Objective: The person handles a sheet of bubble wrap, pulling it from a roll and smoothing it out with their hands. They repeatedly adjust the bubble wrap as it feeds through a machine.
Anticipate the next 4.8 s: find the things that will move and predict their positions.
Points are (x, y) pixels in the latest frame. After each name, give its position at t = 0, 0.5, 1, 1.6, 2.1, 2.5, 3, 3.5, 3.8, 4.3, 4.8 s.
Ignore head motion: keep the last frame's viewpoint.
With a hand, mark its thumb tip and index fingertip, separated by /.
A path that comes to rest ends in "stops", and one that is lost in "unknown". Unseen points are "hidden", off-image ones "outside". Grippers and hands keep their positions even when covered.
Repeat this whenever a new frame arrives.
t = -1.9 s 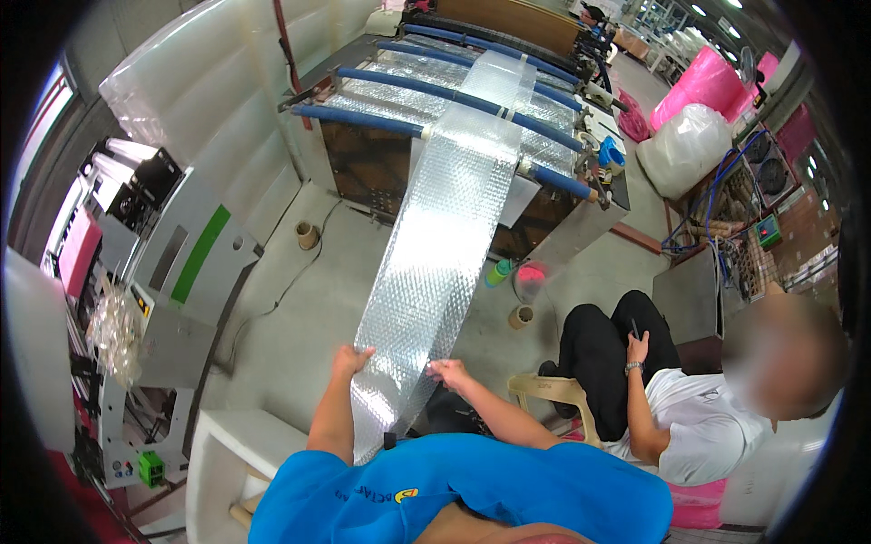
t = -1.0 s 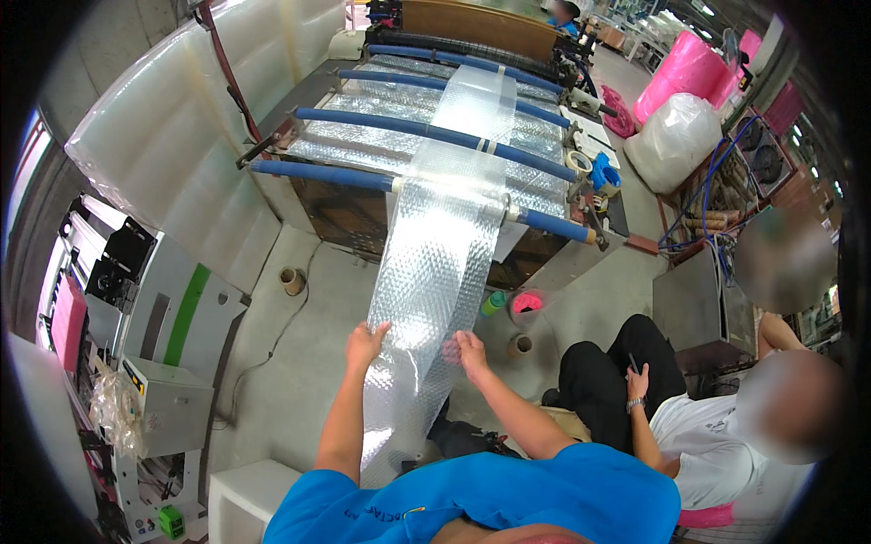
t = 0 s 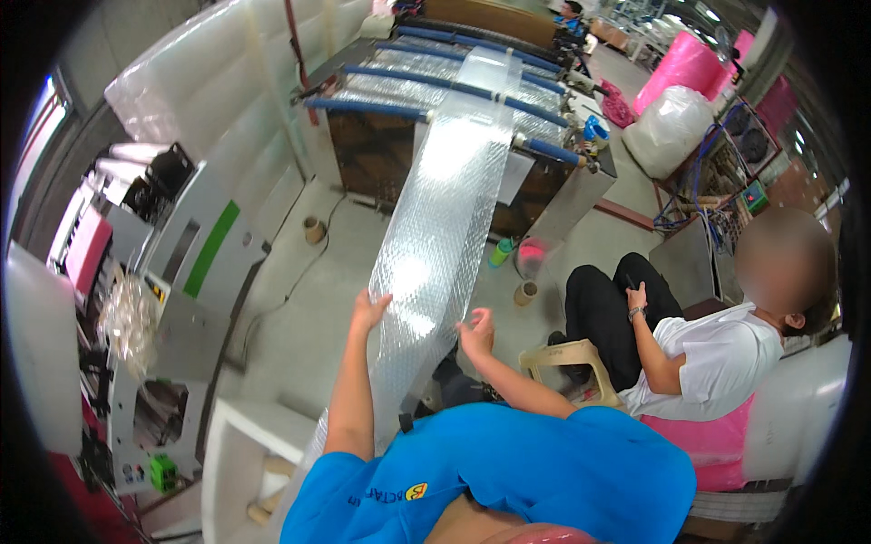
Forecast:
long clear bubble wrap sheet: (435, 245) (432, 249) (442, 243) (435, 207) (443, 204) (436, 206) (435, 228) (440, 245) (438, 241) (444, 229) (452, 207)
left hand: (391, 297)/(376, 292) (390, 316)/(389, 320) (396, 330)/(384, 325) (375, 289)/(364, 287) (391, 237)/(385, 241) (385, 265)/(393, 283) (383, 303)/(381, 301) (393, 303)/(376, 295) (389, 305)/(374, 302) (392, 309)/(374, 309) (412, 238)/(396, 241)
right hand: (460, 321)/(468, 321) (393, 349)/(378, 348) (458, 325)/(455, 327) (448, 278)/(446, 282) (473, 231)/(484, 225) (406, 275)/(396, 278) (390, 297)/(369, 303) (464, 297)/(459, 297) (460, 300)/(458, 305) (458, 307)/(457, 312) (478, 236)/(476, 241)

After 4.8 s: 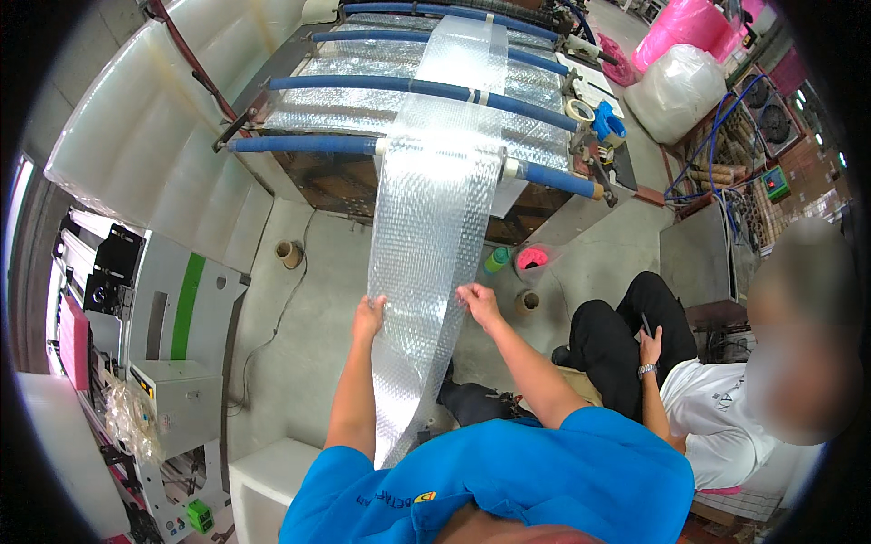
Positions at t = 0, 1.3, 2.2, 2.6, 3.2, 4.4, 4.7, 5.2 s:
long clear bubble wrap sheet: (426, 252) (395, 341) (422, 273) (427, 268) (422, 259) (402, 341) (403, 340) (419, 304)
left hand: (383, 298)/(366, 298) (315, 373)/(313, 372) (357, 366)/(359, 368) (364, 342)/(364, 347) (377, 259)/(376, 268) (380, 394)/(354, 378) (365, 395)/(349, 387) (382, 398)/(360, 390)
right hand: (461, 290)/(459, 294) (442, 387)/(436, 397) (444, 375)/(445, 377) (452, 352)/(453, 354) (471, 271)/(477, 265) (381, 429)/(376, 425) (446, 370)/(451, 369) (442, 381)/(438, 383)

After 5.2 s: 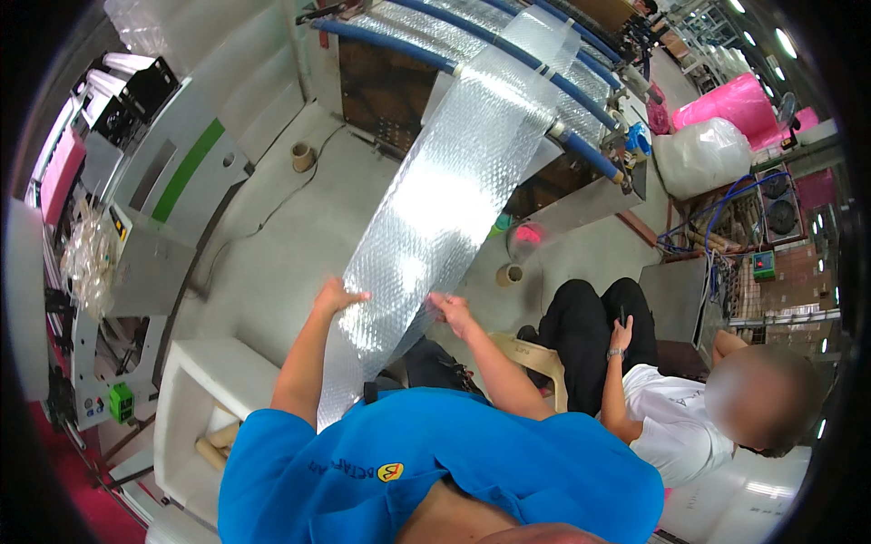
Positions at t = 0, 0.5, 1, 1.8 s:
long clear bubble wrap sheet: (435, 218) (454, 192) (452, 182) (423, 236)
left hand: (367, 298)/(344, 289) (395, 257)/(368, 247) (410, 217)/(386, 208) (355, 256)/(351, 257)
right hand: (433, 296)/(427, 300) (454, 255)/(450, 259) (483, 210)/(479, 211) (441, 295)/(434, 300)

